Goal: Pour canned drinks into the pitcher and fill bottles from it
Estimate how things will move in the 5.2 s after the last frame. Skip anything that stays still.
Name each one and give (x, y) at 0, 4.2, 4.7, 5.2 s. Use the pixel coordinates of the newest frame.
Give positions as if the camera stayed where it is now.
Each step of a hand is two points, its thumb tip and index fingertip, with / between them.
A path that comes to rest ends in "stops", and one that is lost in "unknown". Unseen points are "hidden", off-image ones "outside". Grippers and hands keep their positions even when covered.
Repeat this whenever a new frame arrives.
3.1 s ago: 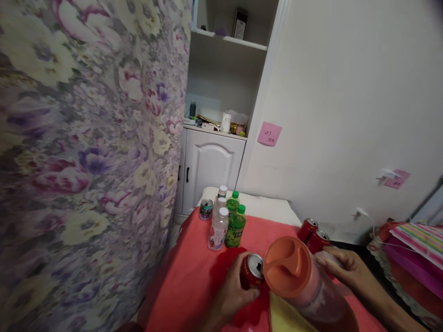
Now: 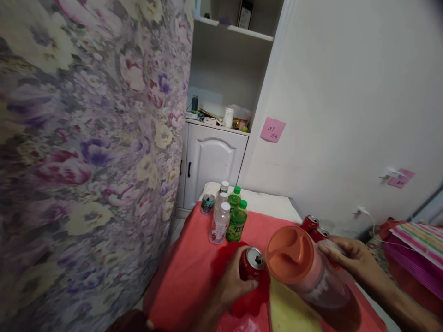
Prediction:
clear pitcher with orange lid: (307, 274) (303, 275) (295, 274) (301, 268)
right hand: (318, 245)/(335, 263) (313, 247)/(329, 263) (313, 250)/(322, 267) unknown

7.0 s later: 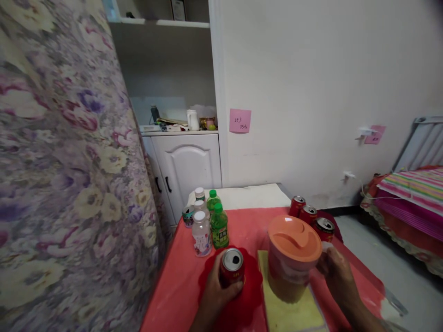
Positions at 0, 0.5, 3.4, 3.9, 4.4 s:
red drink can: (232, 267) (231, 270) (342, 245) (340, 244) (341, 250)

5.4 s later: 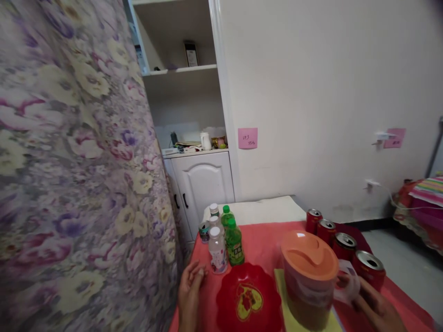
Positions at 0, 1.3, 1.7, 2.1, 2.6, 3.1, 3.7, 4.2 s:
clear pitcher with orange lid: (309, 279) (309, 279) (309, 279) (309, 279) (309, 279) (309, 279) (308, 275) (296, 269)
teal drink can: (204, 231) (201, 235) (190, 258) (215, 279) (246, 278) (245, 280) (247, 281) hidden
left hand: (203, 266)/(198, 262) (206, 236)/(197, 229) (196, 254)/(185, 248) (222, 275)/(209, 258) (250, 283)/(239, 256) (254, 288)/(240, 262) (254, 293)/(243, 264) unknown

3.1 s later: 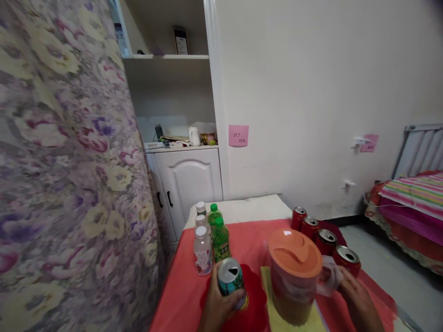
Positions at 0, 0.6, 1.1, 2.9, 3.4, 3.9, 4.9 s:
clear pitcher with orange lid: (294, 275) (295, 274) (284, 268) (277, 303) (278, 308) (280, 309) (280, 314)
teal drink can: (231, 282) (233, 283) hidden (233, 288) (235, 290) stops
right hand: (337, 274)/(328, 270) (329, 269)/(324, 282) (314, 253)/(317, 269) (291, 266)/(314, 278) (288, 269)/(312, 277) (287, 266)/(310, 276) (286, 267)/(307, 278)

